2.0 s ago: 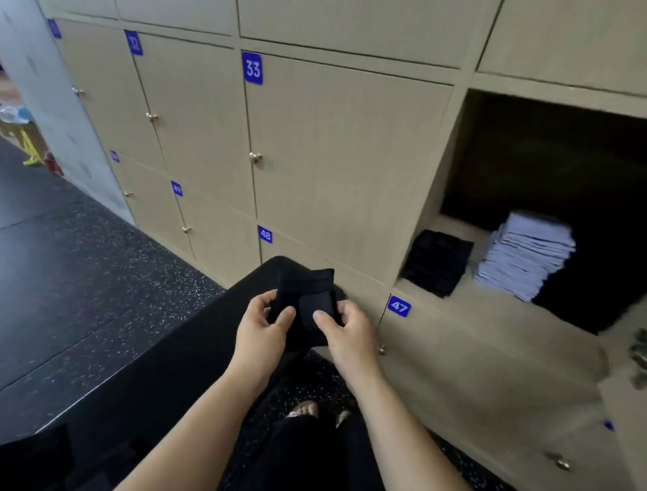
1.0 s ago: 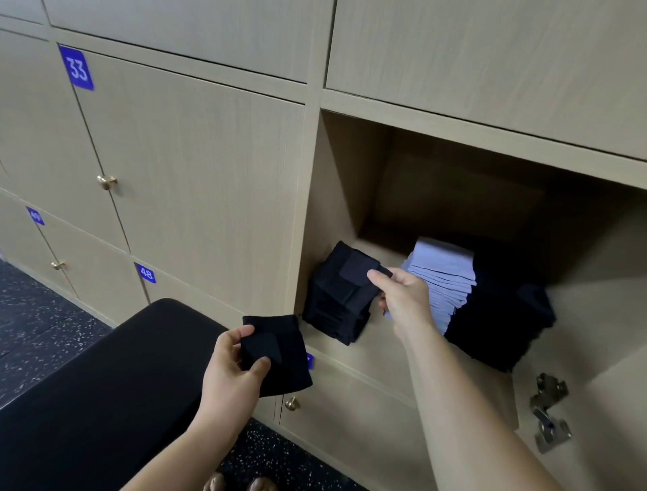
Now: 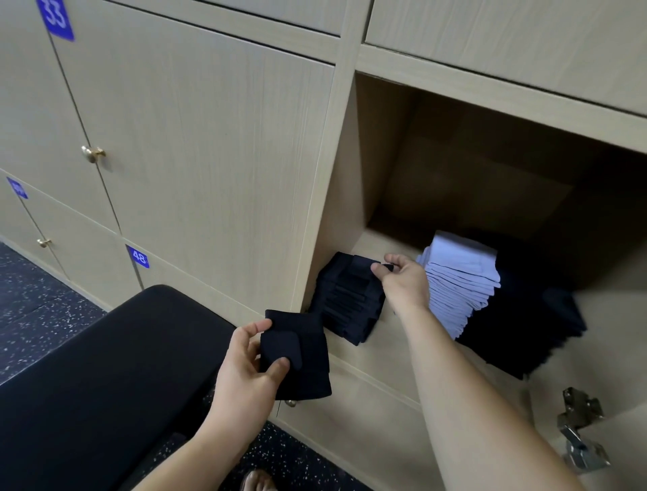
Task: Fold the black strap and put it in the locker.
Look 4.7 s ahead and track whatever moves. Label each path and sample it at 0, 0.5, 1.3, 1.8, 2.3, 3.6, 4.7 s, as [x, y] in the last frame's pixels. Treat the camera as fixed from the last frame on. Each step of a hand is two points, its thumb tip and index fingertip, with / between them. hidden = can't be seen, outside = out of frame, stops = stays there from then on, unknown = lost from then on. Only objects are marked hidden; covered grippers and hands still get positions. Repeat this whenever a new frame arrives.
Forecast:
folded black strap: [354, 272] [361, 283] [361, 283] hidden hidden hidden hidden
folded black strap: [295, 354] [311, 384] [344, 376] [375, 263] [360, 263] [359, 267] [376, 240]
stack of folded black straps: [347, 303] [347, 303] [347, 303] [347, 303] [347, 303] [348, 296] [362, 264]
left hand: [285, 362]/[277, 326] [296, 374]/[275, 322] [301, 372]/[296, 370] [315, 328]/[307, 303] [310, 337]/[305, 312] [364, 349]/[331, 313] [369, 317]/[353, 284]
right hand: [372, 263]/[382, 254] [325, 335]/[328, 314] [368, 361]/[366, 356] [399, 267]/[402, 273] [376, 262]/[379, 266] [358, 285]/[357, 266] [378, 256]/[372, 234]

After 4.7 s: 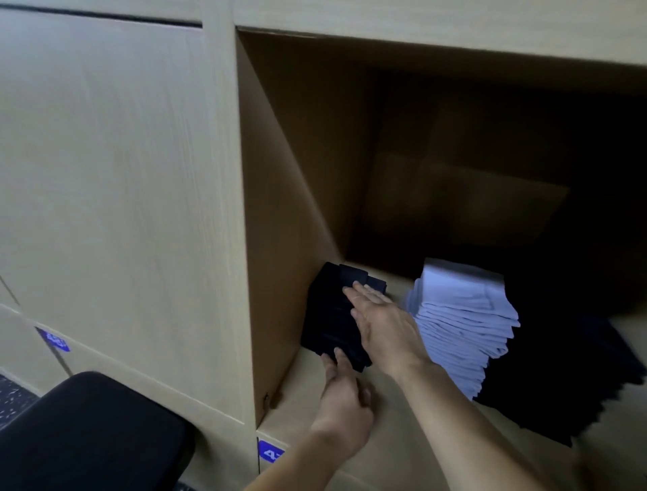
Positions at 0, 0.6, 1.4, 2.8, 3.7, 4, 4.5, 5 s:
left hand: [356, 385]/[331, 340] [352, 386]/[334, 337] outside/[225, 385] unknown
right hand: [356, 302]/[345, 274] [358, 298]/[348, 269] [328, 422]/[332, 354] unknown

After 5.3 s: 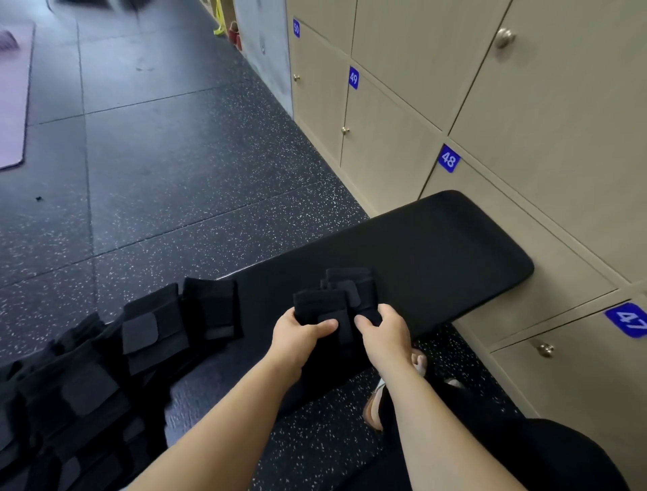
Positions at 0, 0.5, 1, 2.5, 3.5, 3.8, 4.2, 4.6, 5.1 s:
folded black strap: [352, 291] [413, 254] outside outside outside outside outside stops
folded black strap: [322, 314] [366, 280] [568, 307] outside outside outside outside outside outside
left hand: [337, 326]/[325, 313] [381, 288]/[370, 268] [587, 323]/[564, 273] outside outside outside outside outside outside
right hand: [361, 312]/[378, 299] [428, 267]/[427, 261] outside outside outside outside outside outside outside

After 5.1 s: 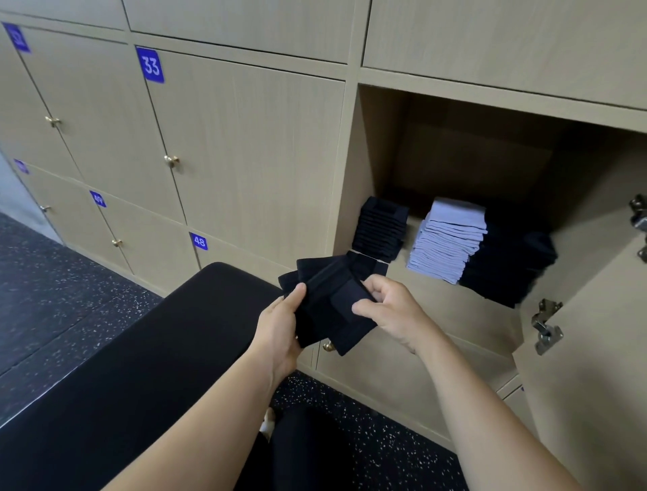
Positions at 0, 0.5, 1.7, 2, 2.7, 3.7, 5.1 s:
folded black strap: [341, 305] [379, 280] [362, 263] [361, 263] [358, 262] [358, 262] hidden
folded black strap: [313, 271] [316, 283] [313, 282] [326, 302] [350, 317] [382, 257] [365, 262]
folded black strap: hidden [281, 287] [280, 286] [293, 296] [302, 317] [310, 297] [315, 319]
left hand: [306, 285]/[317, 290] [304, 282]/[307, 282] [300, 281]/[304, 283] [314, 294]/[316, 298] [303, 303]/[309, 304] [308, 286]/[307, 286] [322, 308]/[324, 309]
right hand: [354, 308]/[359, 305] [390, 279]/[392, 279] [381, 263]/[391, 252] [334, 275]/[337, 255] [364, 297]/[362, 290] [393, 261]/[401, 260] [314, 299]/[313, 289]

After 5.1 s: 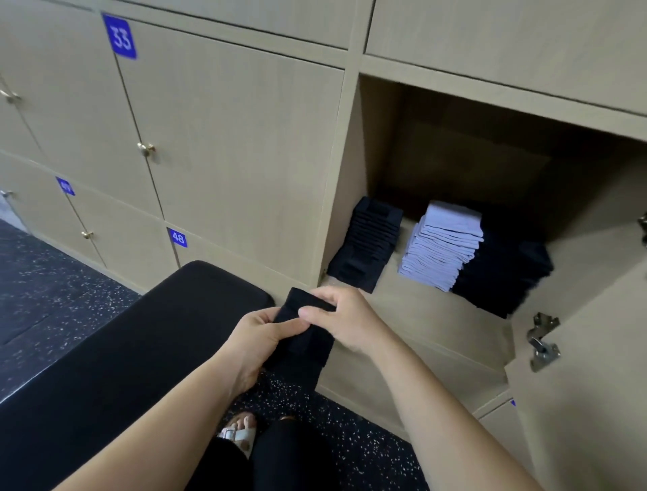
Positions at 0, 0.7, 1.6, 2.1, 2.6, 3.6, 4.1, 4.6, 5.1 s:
folded black strap: [302, 334] [331, 348] [363, 252] [357, 262] stops
left hand: [311, 324]/[312, 323] [302, 334]/[307, 331] [300, 301]/[295, 284] [297, 311]/[294, 293] [297, 312]/[293, 293] outside outside outside outside
right hand: [302, 312]/[301, 300] [360, 348]/[371, 363] [383, 254]/[385, 254] [376, 264]/[377, 264] [380, 271]/[381, 272] outside outside outside outside

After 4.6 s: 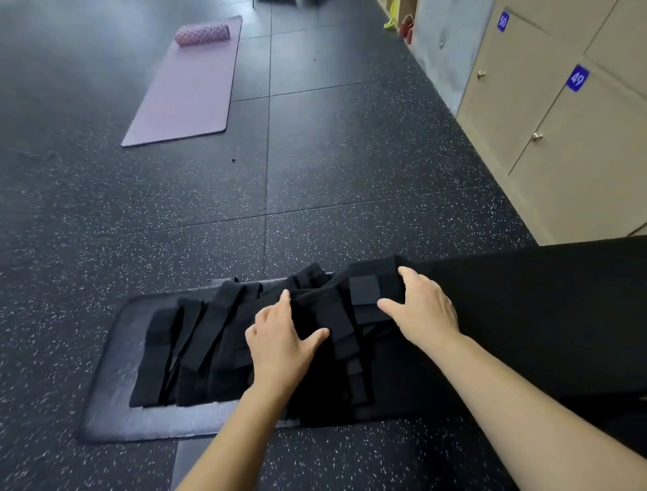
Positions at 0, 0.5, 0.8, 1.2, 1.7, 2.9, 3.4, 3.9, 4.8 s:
folded black strap: [375, 291] [371, 292] [377, 293] [402, 269] [542, 247] outside outside outside outside
bunch of folded black straps: [323, 321] [324, 320] [321, 314] [328, 305] [470, 274] outside outside outside outside
left hand: [324, 325]/[279, 286] [328, 332]/[305, 295] [320, 321]/[302, 288] [317, 302]/[297, 273] [470, 248]/[467, 235] outside outside outside outside
right hand: [380, 296]/[401, 266] [388, 304]/[393, 295] [397, 302]/[400, 307] [427, 279]/[419, 270] [586, 270]/[593, 259] outside outside outside outside

